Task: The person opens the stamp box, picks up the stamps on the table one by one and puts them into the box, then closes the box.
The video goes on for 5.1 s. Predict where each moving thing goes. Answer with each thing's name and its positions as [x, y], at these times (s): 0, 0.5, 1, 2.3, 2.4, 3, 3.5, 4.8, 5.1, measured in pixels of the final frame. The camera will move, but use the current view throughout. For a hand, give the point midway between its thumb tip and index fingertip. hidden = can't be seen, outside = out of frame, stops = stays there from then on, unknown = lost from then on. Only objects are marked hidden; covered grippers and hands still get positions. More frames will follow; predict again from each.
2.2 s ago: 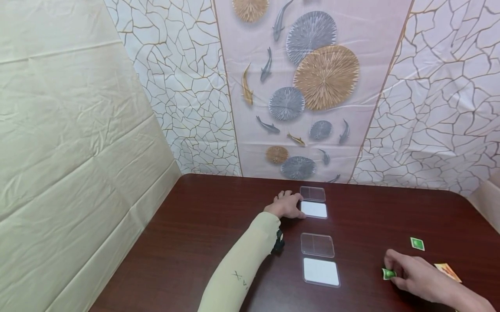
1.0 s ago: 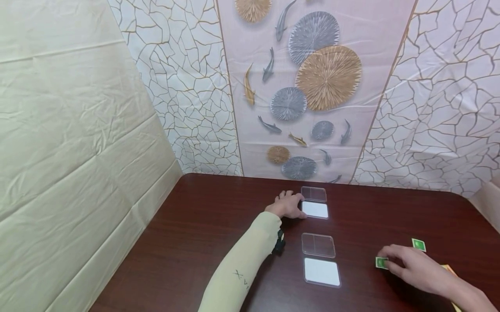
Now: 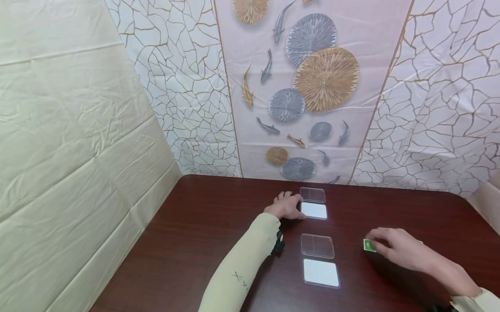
green stamp: [370, 245] [360, 235] [348, 228] [323, 211] [322, 211] [314, 209] [308, 207] stops
right hand: [369, 243] [361, 233] [349, 225] [327, 210] [326, 209] [318, 206] [313, 206] stops

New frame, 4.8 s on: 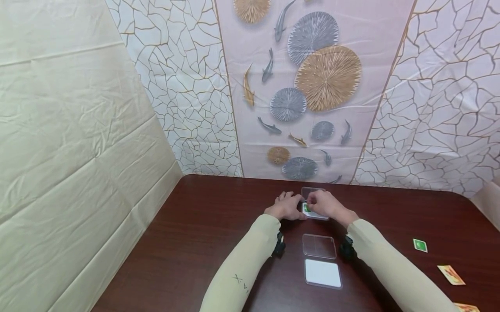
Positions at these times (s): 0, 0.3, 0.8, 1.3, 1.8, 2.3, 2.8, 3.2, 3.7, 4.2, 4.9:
right hand: [312, 205] [313, 205] [313, 205] [320, 206] [329, 208] [338, 212] [344, 216] [353, 221] [365, 224] [381, 226] [403, 233]

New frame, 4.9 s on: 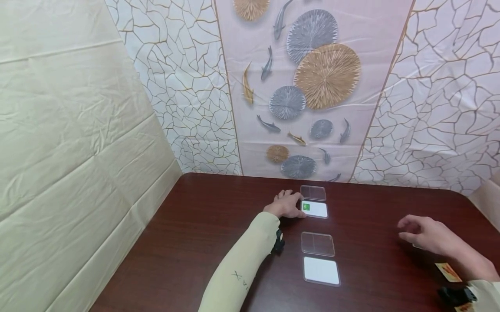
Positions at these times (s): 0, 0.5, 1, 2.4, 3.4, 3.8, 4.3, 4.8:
green stamp: [419, 246] [419, 246] [417, 243] [410, 236] [387, 224] [377, 221] [366, 217] [350, 213]
right hand: [401, 231] [411, 233] [417, 238] [414, 231] [389, 221] [379, 217] [368, 212] [353, 209]

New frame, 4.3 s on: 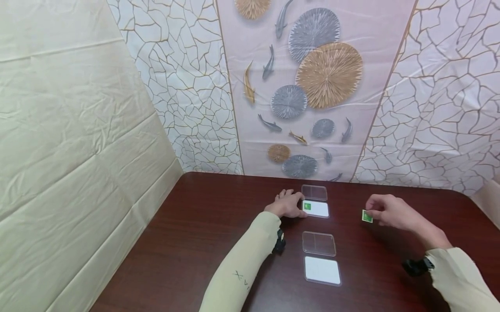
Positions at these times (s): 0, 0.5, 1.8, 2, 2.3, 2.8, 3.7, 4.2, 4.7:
green stamp: [367, 217] [352, 213] [326, 208] [323, 207] stops
right hand: [370, 212] [355, 209] [330, 203] [327, 202] [325, 202] [325, 204] [324, 204] [330, 206] [338, 209]

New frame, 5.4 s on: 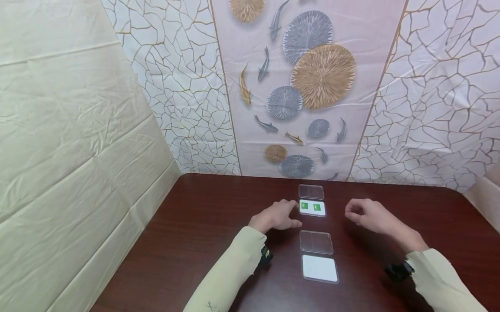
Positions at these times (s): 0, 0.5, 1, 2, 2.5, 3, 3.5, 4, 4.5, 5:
left hand: [304, 215] [308, 220] [313, 231] [321, 254] [316, 262] [313, 266] stops
right hand: [349, 215] [365, 220] [384, 226] [416, 240] [430, 244] [435, 251] [434, 261] [438, 262] [440, 262] unknown

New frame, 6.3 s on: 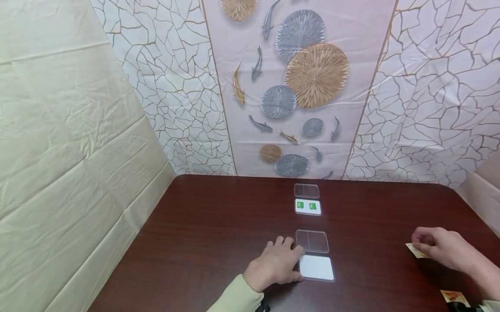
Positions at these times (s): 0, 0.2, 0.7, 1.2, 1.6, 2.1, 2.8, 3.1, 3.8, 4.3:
orange-yellow stamp: [417, 250] [413, 249] [403, 248] [394, 247] [387, 247] [377, 248] [362, 253] [357, 254] [343, 260] [327, 265]
right hand: [417, 244] [413, 244] [403, 244] [394, 243] [387, 243] [378, 243] [363, 248] [359, 249] [345, 255] [330, 262]

